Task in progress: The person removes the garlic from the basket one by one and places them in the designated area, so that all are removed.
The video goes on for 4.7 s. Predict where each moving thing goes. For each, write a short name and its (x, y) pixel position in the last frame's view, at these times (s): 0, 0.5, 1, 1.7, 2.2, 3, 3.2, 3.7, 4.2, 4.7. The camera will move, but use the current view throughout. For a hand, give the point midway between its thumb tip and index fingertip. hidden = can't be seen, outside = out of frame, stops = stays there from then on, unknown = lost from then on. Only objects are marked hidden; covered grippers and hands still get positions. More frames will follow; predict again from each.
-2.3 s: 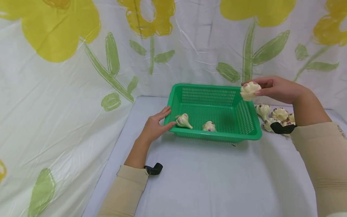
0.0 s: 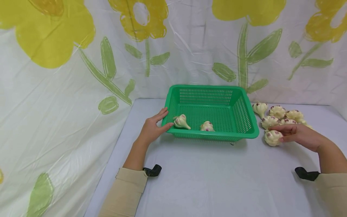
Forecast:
white garlic bulb: (273, 137) (273, 137) (269, 138) (260, 131) (260, 128) (259, 134) stops
right hand: (272, 134) (273, 133) (272, 133) (262, 131) (254, 126) (263, 130) (270, 120) (257, 91) (213, 86) (189, 89)

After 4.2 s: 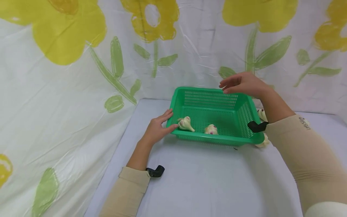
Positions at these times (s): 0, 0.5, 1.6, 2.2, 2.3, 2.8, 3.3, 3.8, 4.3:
white garlic bulb with long stem: (185, 124) (185, 124) (185, 124) (183, 124) (184, 124) (183, 123) (185, 119) (191, 116) (198, 114)
right hand: (220, 89) (195, 92) (180, 119) (180, 123) (179, 123) (179, 123) (181, 119) (187, 115) (194, 113)

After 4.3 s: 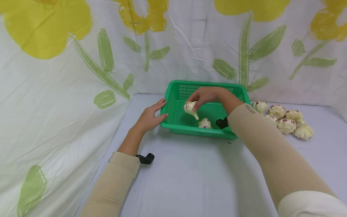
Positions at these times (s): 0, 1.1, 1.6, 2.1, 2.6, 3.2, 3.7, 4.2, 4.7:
white garlic bulb with long stem: (191, 108) (212, 96) (250, 95) (282, 119) (279, 135) (277, 140) stops
right hand: (187, 107) (209, 93) (248, 92) (280, 116) (277, 131) (274, 135) (274, 135) (277, 132) (277, 105)

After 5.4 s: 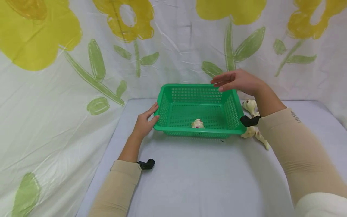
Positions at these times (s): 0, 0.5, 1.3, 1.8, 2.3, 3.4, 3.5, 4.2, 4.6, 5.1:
purple-spotted garlic bulb: (197, 124) (197, 124) (196, 124) (196, 124) (196, 122) (196, 113) (197, 111) (203, 96) (227, 93) (270, 105)
right hand: (213, 85) (192, 102) (193, 125) (193, 125) (192, 121) (193, 111) (194, 110) (201, 95) (226, 91) (270, 103)

